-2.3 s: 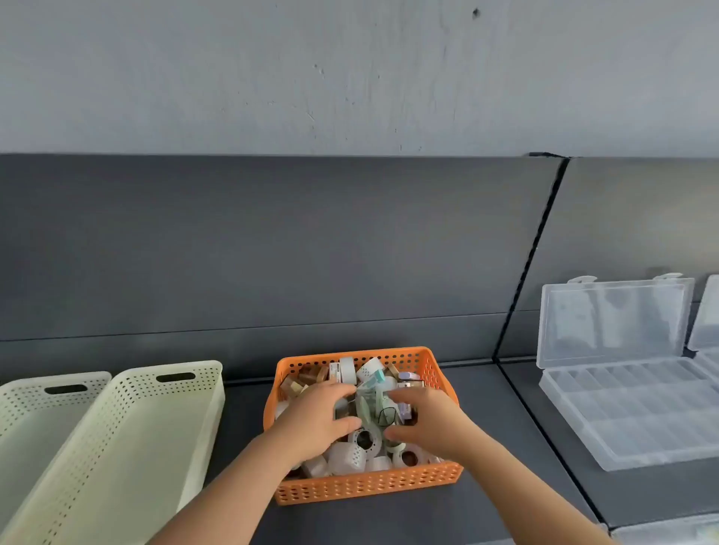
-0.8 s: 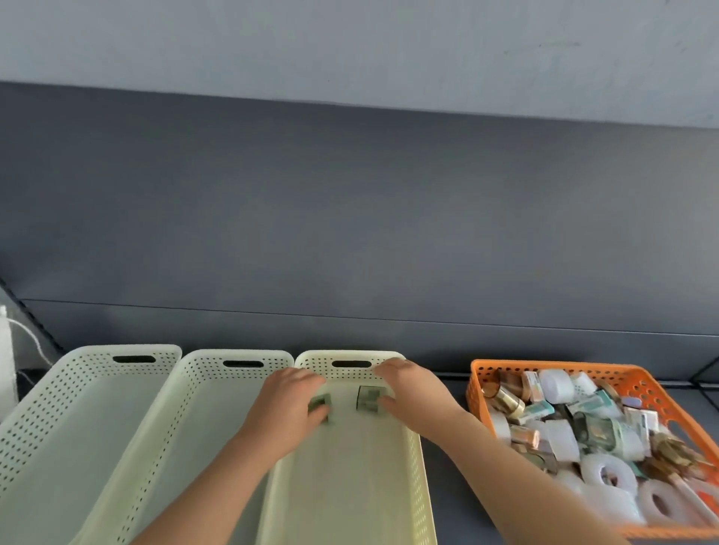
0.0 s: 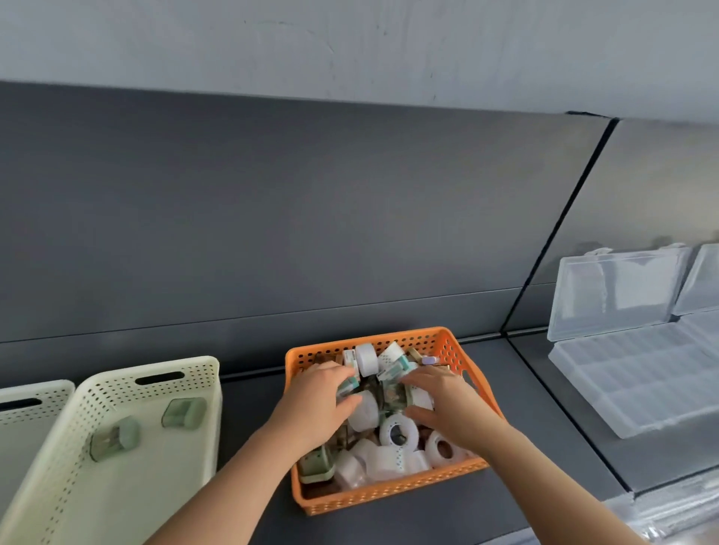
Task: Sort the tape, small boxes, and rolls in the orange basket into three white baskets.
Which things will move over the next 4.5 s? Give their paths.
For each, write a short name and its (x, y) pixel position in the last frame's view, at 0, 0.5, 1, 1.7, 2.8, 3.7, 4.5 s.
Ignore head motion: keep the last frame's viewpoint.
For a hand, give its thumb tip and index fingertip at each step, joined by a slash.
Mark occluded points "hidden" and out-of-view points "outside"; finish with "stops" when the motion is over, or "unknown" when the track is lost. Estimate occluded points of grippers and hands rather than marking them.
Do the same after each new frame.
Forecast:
clear tape roll: (363, 411) (365, 411) (360, 412) (41, 482) hidden hidden outside
clear tape roll: (399, 434) (399, 434) (401, 431) (165, 436) hidden hidden (15, 495)
tan pencil sharpener: hidden hidden hidden hidden hidden (318, 385) (105, 455)
green pencil sharpener: hidden hidden hidden hidden hidden (398, 391) (174, 422)
left hand: (363, 388)/(362, 357) (369, 417)/(371, 374) (371, 427)/(365, 379) (71, 504)/(46, 461) outside/(2, 434) (319, 381)/(324, 354) (121, 466)/(120, 423)
right hand: (403, 405)/(397, 372) (404, 409)/(399, 378) (406, 422)/(402, 414) (176, 414)/(174, 419) (83, 436)/(103, 407) (395, 404)/(388, 373) (193, 436)/(187, 409)

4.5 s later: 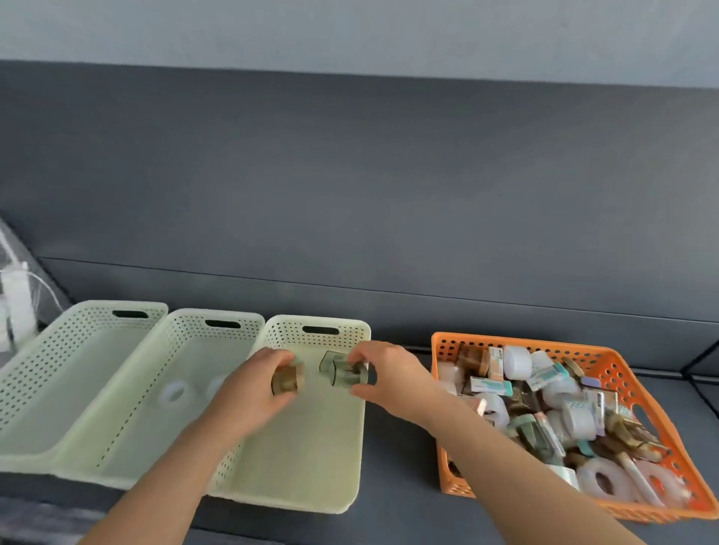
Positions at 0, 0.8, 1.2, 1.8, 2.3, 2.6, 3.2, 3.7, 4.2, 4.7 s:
tan pencil sharpener: (288, 379) (278, 403) stops
green pencil sharpener: (340, 369) (336, 389) (334, 399) stops
clear tape roll: hidden hidden (528, 362) (530, 365) (458, 367) (379, 380) (153, 403) (153, 411) stops
clear tape roll: hidden hidden hidden (597, 419) (510, 374) (440, 368) (221, 363) stops
left hand: (295, 391)/(296, 357) (407, 371)/(405, 353) (511, 419)/(506, 381) (537, 383)/(530, 339) (466, 381)/(461, 342) (395, 396)/(372, 358) (150, 418)/(156, 385) (162, 398)/(165, 372) (319, 375)/(325, 354) (508, 385)/(510, 361)
right hand: (354, 385)/(349, 361) (485, 381)/(482, 354) (550, 442)/(545, 432) (627, 415)/(628, 427) (530, 382)/(531, 386) (455, 373)/(458, 383) (210, 373)/(223, 369) (212, 360)/(217, 345) (374, 396)/(385, 364) (566, 402)/(560, 379)

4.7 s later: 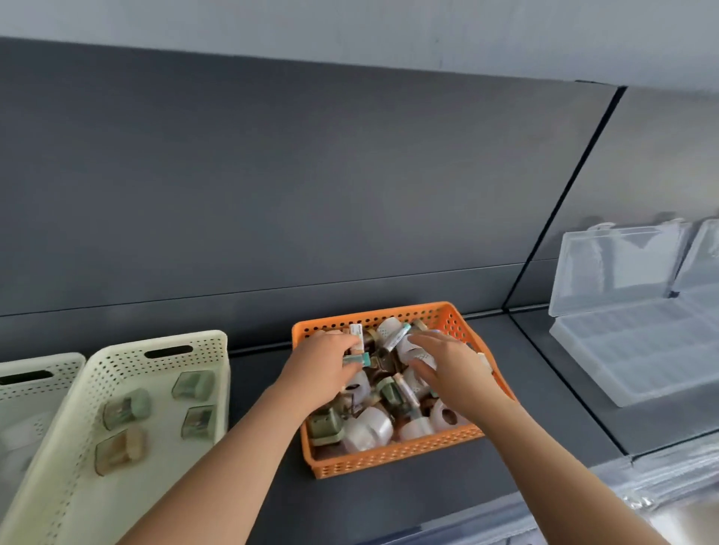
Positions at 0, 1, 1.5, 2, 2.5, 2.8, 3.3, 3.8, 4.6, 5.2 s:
teal and white eraser box: (356, 360) (357, 333) (359, 324) (373, 338) (363, 342) (324, 342) outside outside outside outside
orange and white eraser box: (356, 337) (370, 332) (377, 330) (391, 347) (383, 350) (345, 347) outside outside hidden hidden
small white and teal eraser boxes: (394, 336) (390, 339) (427, 326) (440, 337) (438, 330) (395, 317) (28, 407) outside hidden hidden
left hand: (363, 356)/(365, 333) (373, 339)/(371, 315) (379, 325)/(377, 315) (396, 339)/(393, 328) (385, 342)/(384, 330) (344, 334)/(346, 325) outside outside outside (309, 356)/(308, 335)
right hand: (412, 357)/(407, 338) (398, 344)/(392, 332) (442, 316)/(437, 312) (447, 338)/(422, 325) (436, 335)/(423, 324) (392, 321)/(381, 312) (55, 413)/(55, 391) outside outside (369, 359)/(363, 343)

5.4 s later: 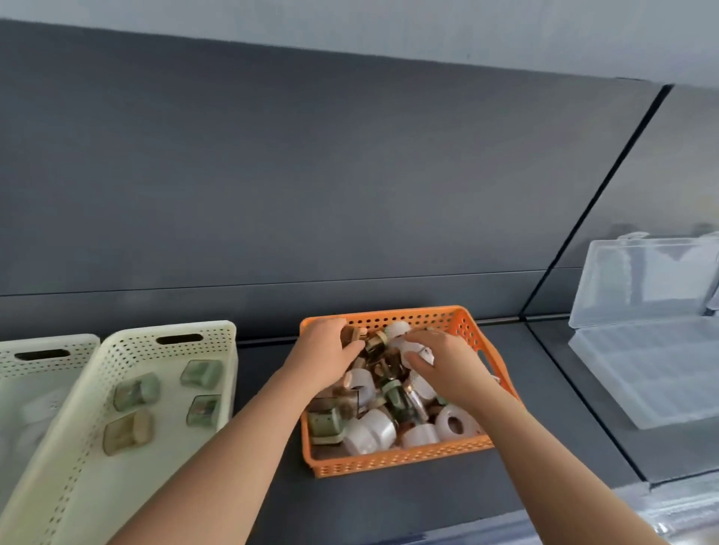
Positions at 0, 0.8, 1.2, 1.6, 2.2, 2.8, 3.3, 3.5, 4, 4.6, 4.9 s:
brown pencil sharpener: (352, 335) (332, 355) (204, 392) (121, 447) (117, 454) stops
brown pencil sharpener: hidden (384, 367) (259, 363) (184, 438) (201, 435) stops
green pencil sharpener: (326, 424) (326, 424) (326, 424) (326, 424) (326, 424) (310, 394) (175, 440) (135, 474) (135, 479) stops
brown pencil sharpener: hidden hidden hidden hidden hidden (344, 397) (254, 403) (192, 438) (183, 501) stops
left hand: (362, 337)/(349, 324) (344, 352)/(327, 332) (224, 393)/(206, 363) (125, 457)/(134, 412) (295, 405)/(302, 371) (306, 397)/(304, 377) (169, 447)/(159, 420) (136, 474)/(127, 445) (159, 433)/(162, 413) (372, 433)/(365, 418) (372, 429)/(364, 409)
right hand: (408, 353)/(401, 337) (393, 367)/(373, 350) (277, 367)/(260, 340) (197, 425)/(190, 419) (358, 390)/(359, 368) (354, 402)/(350, 387) (275, 409)/(265, 382) (210, 435)/(199, 408) (261, 408)/(255, 383) (387, 419)/(384, 411) (395, 420)/(380, 404)

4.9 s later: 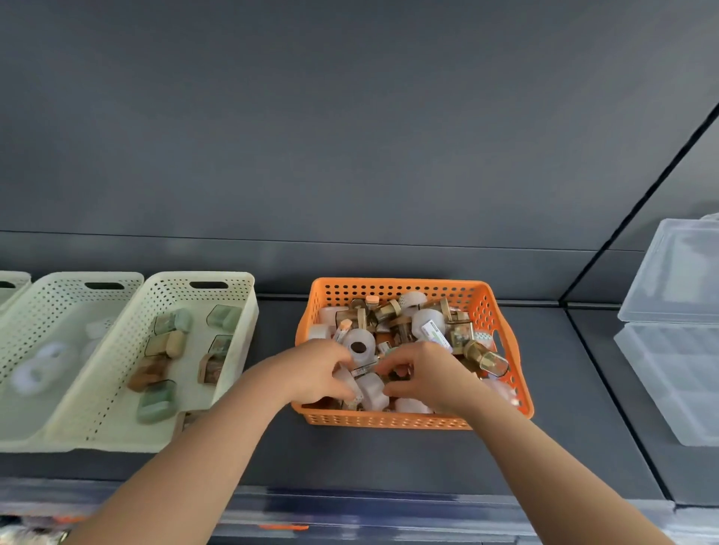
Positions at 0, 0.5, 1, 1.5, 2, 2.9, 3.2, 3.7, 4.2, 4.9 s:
clear tape roll: (347, 385) (309, 368) (121, 369) (36, 343) hidden hidden hidden hidden (70, 304) (70, 304)
clear tape roll: (372, 391) (366, 384) (200, 339) (78, 339) (89, 341) stops
clear tape roll: (358, 346) (358, 346) (358, 346) (358, 346) (358, 346) (361, 349) (370, 341) (367, 330) (179, 331) (34, 395)
clear tape roll: (427, 323) (427, 323) (427, 323) (427, 323) (427, 323) (427, 323) (427, 323) (411, 328) (246, 323) (51, 363)
purple and white eraser box: (435, 335) (435, 335) (435, 335) hidden hidden hidden (440, 375) (457, 390) stops
left hand: (359, 391)/(358, 371) (313, 378)/(308, 344) (119, 377)/(94, 365) (17, 354)/(6, 343) (4, 341)/(14, 327) (363, 336)/(376, 320) (375, 322)/(377, 321) (367, 319)/(369, 307) (159, 322)/(164, 312) (21, 383)/(21, 376)
right hand: (384, 386)/(373, 369) (369, 390)/(349, 360) (194, 347)/(196, 329) (64, 347)/(77, 329) (86, 332)/(101, 306) (435, 334)/(428, 312) (438, 337)/(424, 339) (417, 328)/(407, 308) (256, 321)/(252, 303) (65, 346)/(68, 339)

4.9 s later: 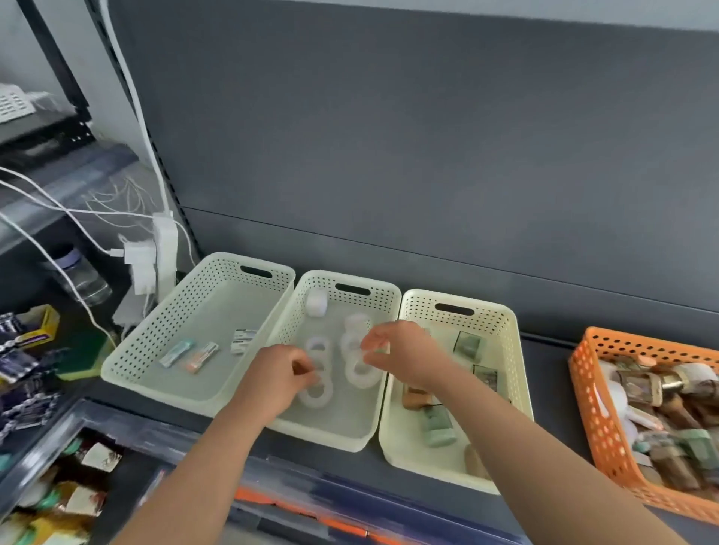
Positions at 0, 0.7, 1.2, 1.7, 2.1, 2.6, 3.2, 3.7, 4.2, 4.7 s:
clear tape roll: (363, 369) hidden hidden hidden hidden (372, 383) stops
brown pencil sharpener: hidden hidden (663, 390) (645, 392) (570, 362) (441, 373) (442, 384) (442, 392) stops
brown pencil sharpener: hidden hidden outside (711, 395) (645, 363) (493, 369) (497, 362) (501, 356) stops
clear tape roll: (694, 376) (694, 376) (694, 376) (694, 376) (694, 376) (694, 376) (694, 376) (694, 376) (697, 379) (674, 360)
left hand: (320, 379)/(320, 372) (441, 340)/(436, 324) (676, 388)/(676, 354) (665, 403)/(664, 374) (593, 384)/(589, 354) (466, 392)/(448, 361) (536, 365)/(530, 349) outside/(716, 395) (713, 380)/(702, 360) (683, 364)/(678, 347)
right hand: (367, 353)/(362, 344) (514, 364)/(509, 341) outside outside (659, 374)/(651, 347) (504, 372)/(497, 349) (606, 390)/(596, 358) outside outside outside

